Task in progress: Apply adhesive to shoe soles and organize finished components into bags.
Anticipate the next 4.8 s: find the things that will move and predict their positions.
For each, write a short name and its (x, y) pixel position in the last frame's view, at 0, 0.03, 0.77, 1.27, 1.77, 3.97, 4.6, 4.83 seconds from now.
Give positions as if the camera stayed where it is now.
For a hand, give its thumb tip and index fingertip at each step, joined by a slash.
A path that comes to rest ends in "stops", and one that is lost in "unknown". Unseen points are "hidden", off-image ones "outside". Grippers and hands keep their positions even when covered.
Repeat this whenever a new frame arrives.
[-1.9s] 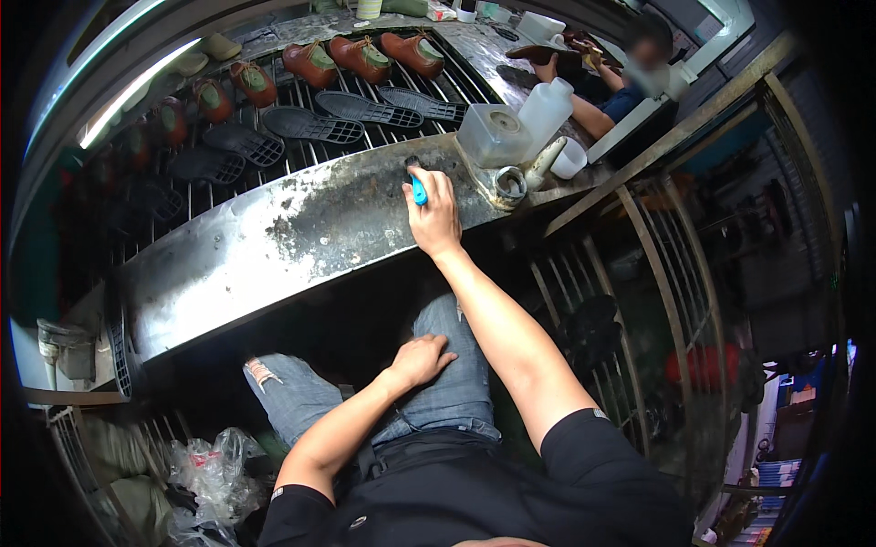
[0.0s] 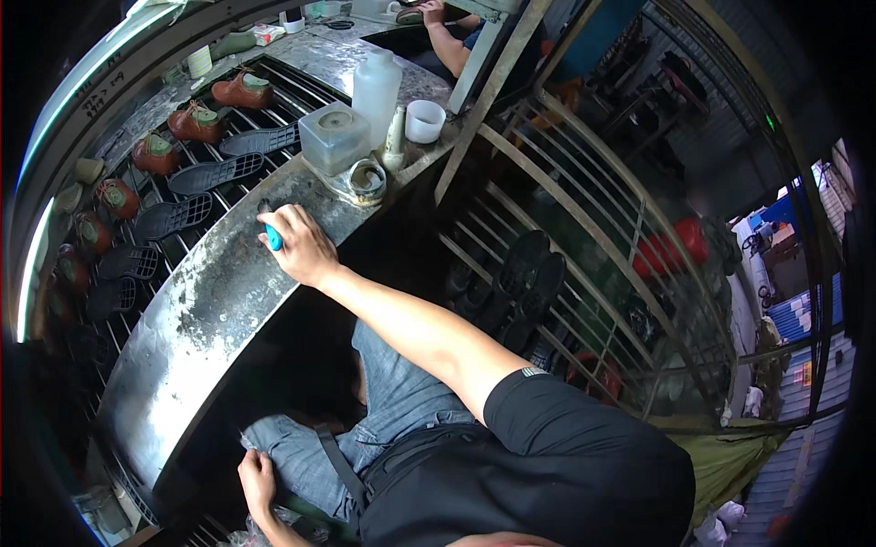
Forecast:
blue-handled glue brush: (272, 232) (272, 233) (279, 229) (280, 228) (301, 242) hidden hidden hidden
left hand: (262, 454)/(261, 462) (264, 456)/(262, 464) (266, 424)/(265, 431) (165, 370)/(156, 364) (196, 354)/(170, 342) outside (683, 509)/(682, 506) (680, 524)/(680, 523)
right hand: (262, 237)/(264, 219) (261, 237)/(263, 219) (271, 235)/(268, 217) (272, 234)/(267, 216) (292, 247)/(284, 227) unknown

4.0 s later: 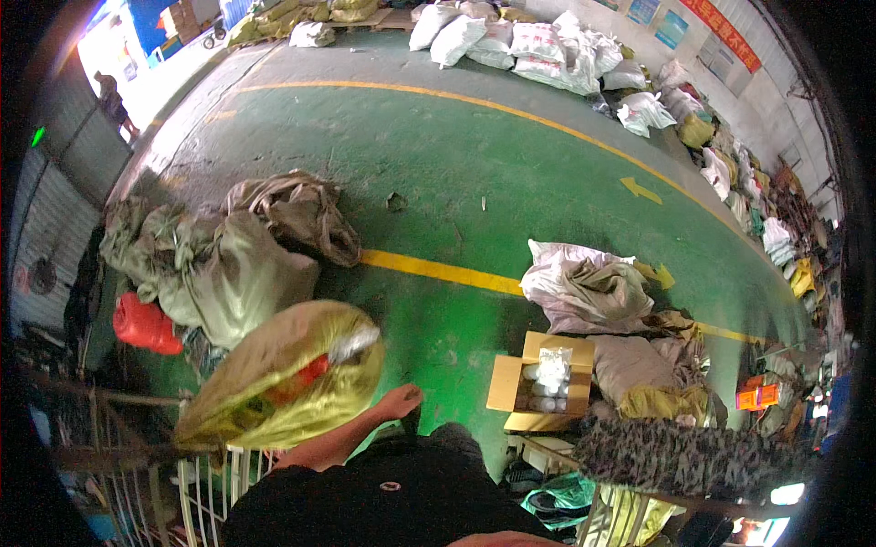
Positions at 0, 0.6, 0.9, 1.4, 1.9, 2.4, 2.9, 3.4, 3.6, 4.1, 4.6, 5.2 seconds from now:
left hand: (421, 399)/(420, 392) (360, 282)/(355, 286) (393, 227)/(391, 230) (412, 86)/(410, 90) (480, 55)/(482, 59) (509, 45)/(508, 48) (551, 49)/(551, 50) (587, 52)/(585, 54) (599, 58)/(597, 60) (613, 71)/(611, 72) (647, 85)/(647, 86) (650, 108)/(655, 106)
right hand: (702, 500)/(699, 503) (544, 271)/(543, 279) (533, 187)/(534, 186) (509, 190)/(507, 194) (525, 92)/(527, 94) (524, 123)/(523, 125) (585, 80)/(586, 84) (584, 104)/(583, 103) (592, 110)/(590, 109) (650, 103)/(651, 106) (623, 110)/(620, 111) (646, 112)/(643, 113)

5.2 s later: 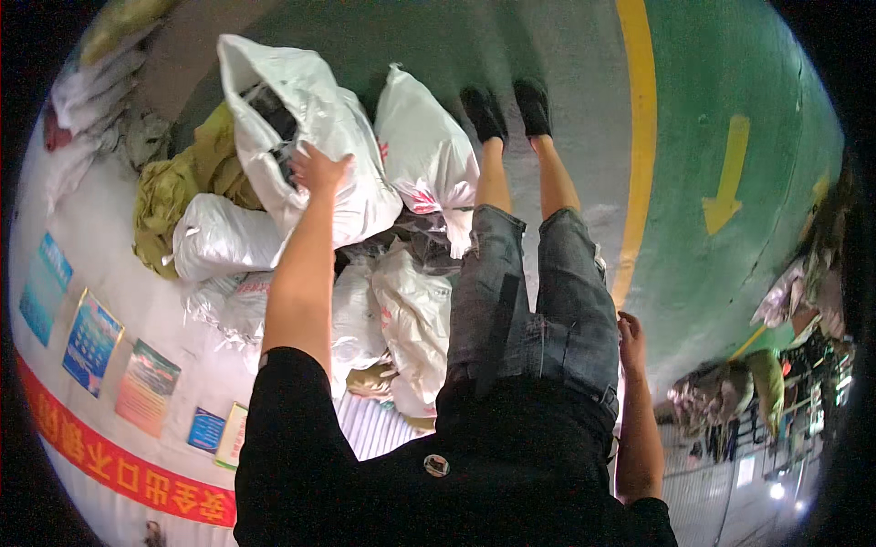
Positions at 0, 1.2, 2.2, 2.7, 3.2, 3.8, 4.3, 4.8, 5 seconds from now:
large white woven sack with red lettering: (315, 144) (300, 169) (297, 173) (295, 166) (312, 157) (319, 146) (304, 156) (329, 151) (327, 158)
left hand: (349, 157)/(297, 143) (278, 230)/(275, 238) (273, 244)/(269, 253) (292, 235)/(288, 243) (344, 205)/(336, 203) (373, 152)/(356, 153) (329, 152)/(326, 164) (317, 155)/(317, 170) (303, 140)/(309, 151)
right hand: (622, 320)/(619, 314) (572, 330)/(571, 323) (580, 330)/(577, 323) (593, 325)/(590, 316) (636, 305)/(629, 299) (603, 49)/(602, 47) (306, 76)/(313, 67) (352, 49)/(341, 50) (342, 40)/(335, 42)

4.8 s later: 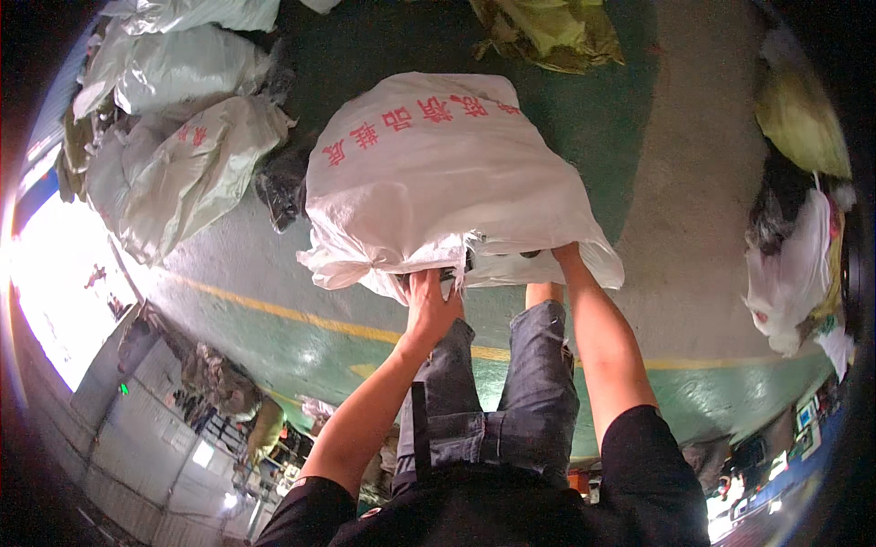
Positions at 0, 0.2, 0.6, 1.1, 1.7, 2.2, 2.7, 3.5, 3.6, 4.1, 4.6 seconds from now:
large white woven sack with red lettering: (445, 185) (438, 187) (446, 184) (424, 192) (424, 192) (424, 192) (417, 189) (409, 226) (424, 154) (415, 189) (412, 194)
clear plastic bag of black soles: hidden hidden hidden (552, 269) (529, 253) (500, 205) (423, 6) (372, 72) stops
left hand: (457, 284)/(438, 256) (480, 270)/(463, 244) (500, 261)/(475, 235) (536, 280)/(515, 254) (456, 261)/(452, 265) (484, 278)/(484, 258) (481, 272)/(480, 265) (456, 260)/(438, 256) (455, 248)/(433, 243) (449, 259)/(418, 246) (442, 256)/(424, 242)
right hand: (537, 229)/(544, 208) (550, 235)/(555, 215) (544, 229)/(547, 209) (568, 285)/(569, 273) (547, 299)/(541, 280) (588, 234)/(571, 206) outside (477, 240)/(473, 232) (485, 222)/(482, 205) (491, 228)/(488, 209) (494, 178)/(490, 161)

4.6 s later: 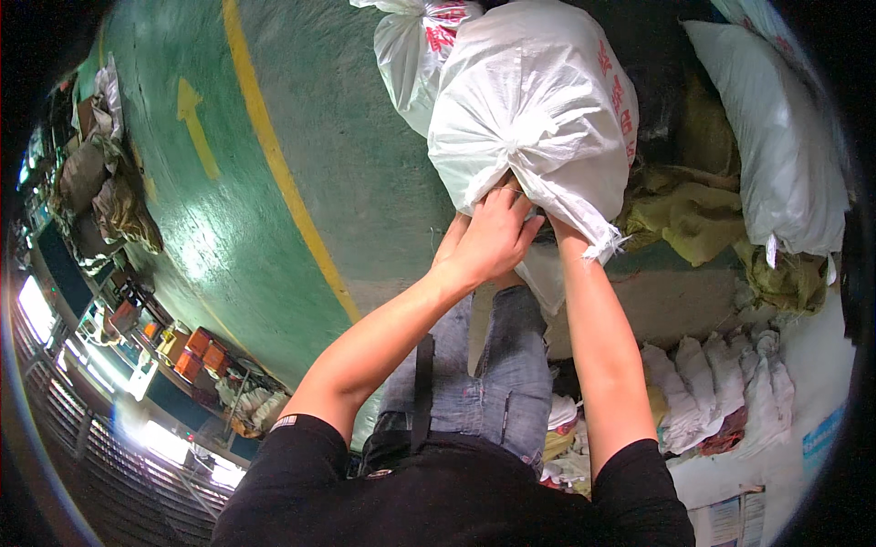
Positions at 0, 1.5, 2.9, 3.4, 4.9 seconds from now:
large white woven sack with red lettering: (534, 123) (489, 84) stops
small tied white sack with red print: (418, 57) (418, 57) (441, 104) (427, 90) (442, 86)
left hand: (537, 223)/(536, 190) (337, 213)/(337, 201) (370, 164)/(368, 141) (359, 169)/(362, 155) (363, 146)/(374, 136)
right hand: (540, 183)/(547, 171) (384, 65)/(380, 51) (501, 95)/(498, 76) (454, 45)/(457, 34) (475, 36)/(484, 21)

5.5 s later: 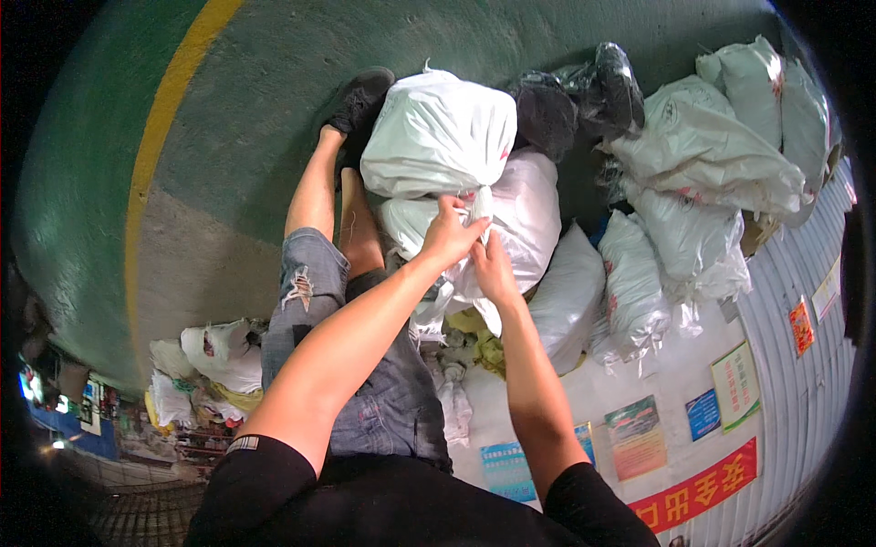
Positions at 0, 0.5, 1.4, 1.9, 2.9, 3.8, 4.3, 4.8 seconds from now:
small tied white sack with red print: (441, 139) (445, 144) (467, 139) (464, 136) (462, 138) (452, 131) stops
left hand: (489, 223)/(457, 208) (456, 192)/(464, 201) (433, 169)/(411, 151) (432, 159)/(424, 152) (432, 161)/(420, 153) (422, 169)/(418, 144) (444, 167)/(435, 155) (434, 170)/(423, 150)
right hand: (473, 246)/(483, 231) (476, 184)/(452, 182) (440, 173)/(443, 164) (482, 167)/(471, 160) (451, 153)/(460, 142) (443, 146)/(440, 161) (462, 158)/(462, 157) (456, 151)/(447, 157)

